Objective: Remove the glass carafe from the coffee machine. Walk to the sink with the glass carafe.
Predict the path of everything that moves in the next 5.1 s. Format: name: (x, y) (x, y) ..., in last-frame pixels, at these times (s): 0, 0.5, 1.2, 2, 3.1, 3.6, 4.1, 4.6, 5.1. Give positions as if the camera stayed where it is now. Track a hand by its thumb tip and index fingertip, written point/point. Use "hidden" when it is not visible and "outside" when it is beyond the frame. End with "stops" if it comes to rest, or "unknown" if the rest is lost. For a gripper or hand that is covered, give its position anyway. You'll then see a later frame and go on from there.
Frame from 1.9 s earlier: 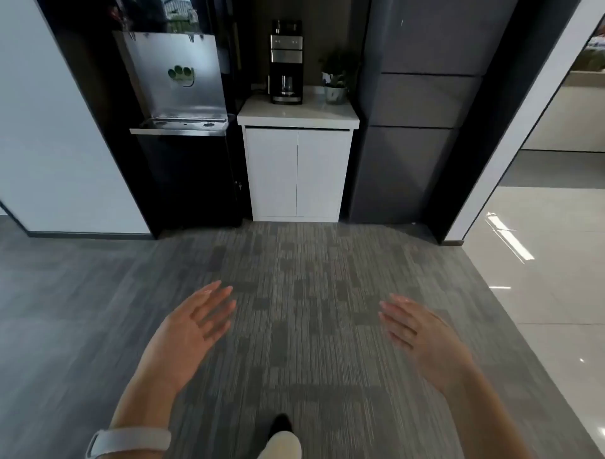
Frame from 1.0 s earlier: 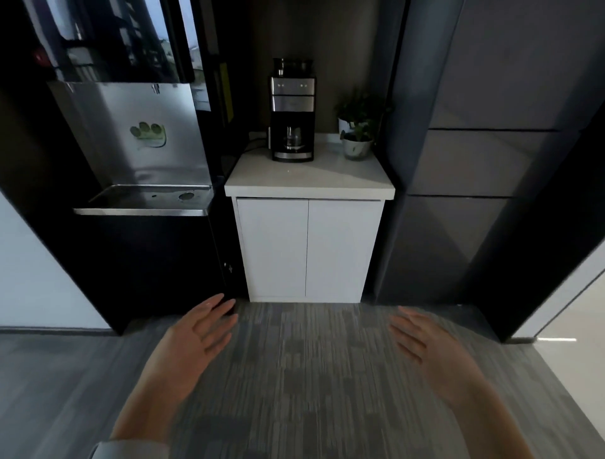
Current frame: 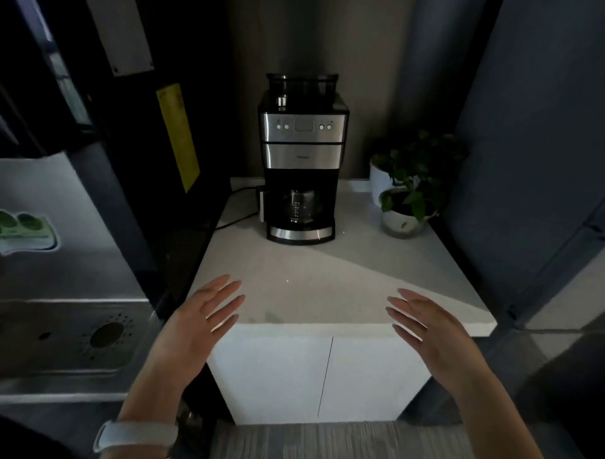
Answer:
glass carafe with black lid and handle: (302, 204) (302, 204) (299, 204) (297, 207) (295, 270) outside hidden hidden hidden
left hand: (210, 292)/(234, 278) (236, 220)/(249, 211) (278, 189)/(267, 188) (263, 185)/(265, 195) (253, 303)/(232, 300) outside unknown
right hand: (404, 297)/(395, 293) (364, 226)/(355, 221) (303, 203)/(317, 185) (297, 209)/(316, 185) (321, 307)/(318, 229) outside/(90, 411) unknown

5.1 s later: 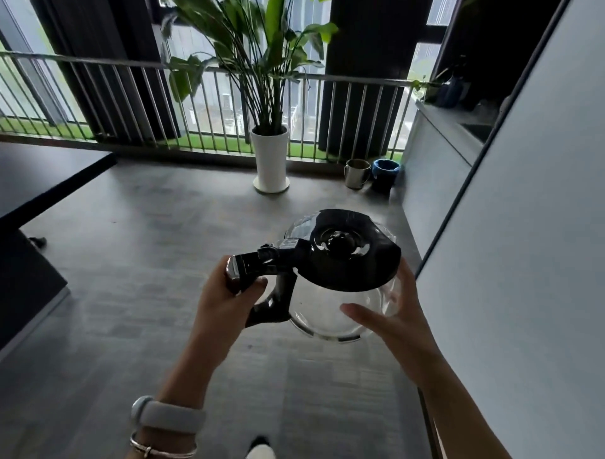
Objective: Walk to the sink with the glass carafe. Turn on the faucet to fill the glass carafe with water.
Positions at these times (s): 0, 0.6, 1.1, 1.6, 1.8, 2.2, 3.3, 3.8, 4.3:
glass carafe with black lid and handle: (338, 276) (330, 130) (362, 94) (389, 86) (406, 79) (447, 85) (512, 104) (510, 108) hidden
left hand: (263, 280)/(257, 275) (297, 134)/(293, 125) (339, 98)/(338, 90) (374, 84)/(373, 79) (393, 78)/(392, 72) (435, 84)/(436, 82) (502, 106)/(508, 100) (496, 117)/(500, 111) unknown
right hand: (343, 317)/(377, 240) (328, 140)/(352, 118) (361, 100)/(379, 86) (385, 94)/(403, 82) (400, 87)/(421, 77) (439, 88)/(462, 82) (526, 100)/(530, 103) (531, 98)/(531, 96) unknown

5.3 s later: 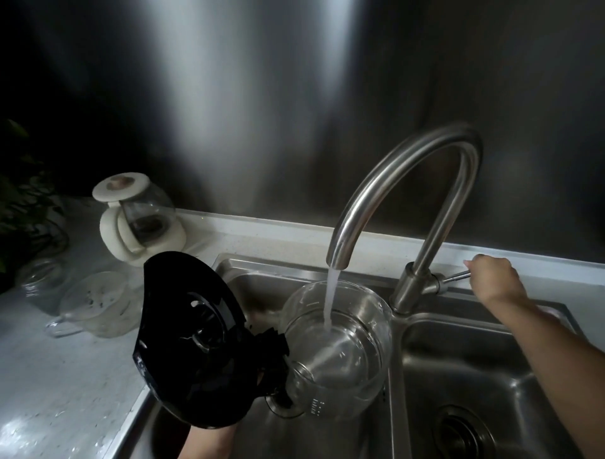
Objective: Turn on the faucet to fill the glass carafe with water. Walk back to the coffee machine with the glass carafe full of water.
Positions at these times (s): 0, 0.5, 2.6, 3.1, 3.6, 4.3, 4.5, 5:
glass carafe with black lid and handle: hidden hidden hidden (257, 448) outside hidden hidden hidden

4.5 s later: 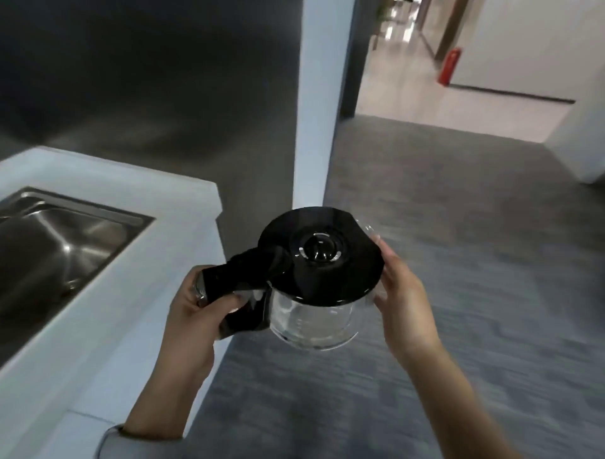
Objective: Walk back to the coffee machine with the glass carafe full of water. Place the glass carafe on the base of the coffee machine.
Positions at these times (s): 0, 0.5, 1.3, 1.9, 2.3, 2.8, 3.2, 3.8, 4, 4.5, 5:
glass carafe with black lid and handle: (319, 278) (489, 241) (495, 119) (476, 74) (459, 56) (437, 44) (410, 34) (369, 24) (359, 23) (339, 21) (315, 27)
left hand: (241, 296)/(237, 279) (433, 234)/(438, 221) (465, 114)/(470, 102) (455, 72)/(460, 62) (442, 52)/(443, 46) (425, 43)/(425, 37) (399, 36)/(402, 29) (364, 26)/(364, 20) (355, 26)/(356, 20) (340, 26)/(341, 20) (312, 34)/(312, 29)
right hand: (377, 246)/(359, 228) (550, 225)/(533, 214) (531, 104)/(518, 103) (494, 66)/(492, 59) (474, 49)/(474, 41) (447, 39)/(444, 34) (417, 28)/(415, 25) (372, 16)/(367, 19) (361, 14)/(355, 17) (336, 14)/(331, 15) (320, 23)/(310, 21)

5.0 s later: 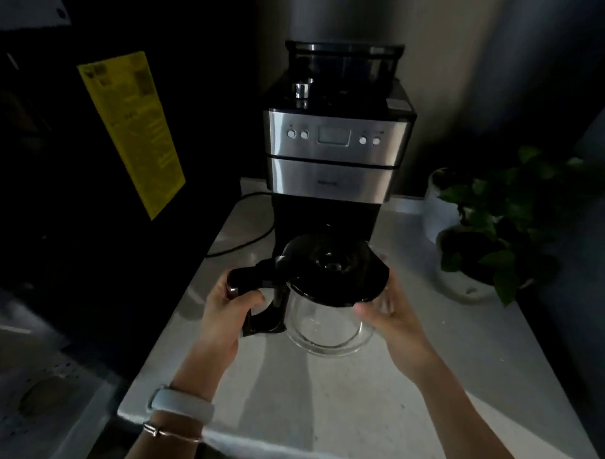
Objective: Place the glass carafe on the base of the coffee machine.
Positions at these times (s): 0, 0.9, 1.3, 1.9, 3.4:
glass carafe with black lid and handle: (330, 294) (318, 240) stops
left hand: (262, 296)/(256, 282) (275, 232)/(271, 214) (278, 225)/(274, 208) (279, 226)/(275, 210) (264, 245)/(253, 228)
right hand: (344, 309)/(360, 254) (318, 251)/(339, 217) (320, 246)/(344, 212) (323, 237)/(340, 222) (335, 248)/(364, 235)

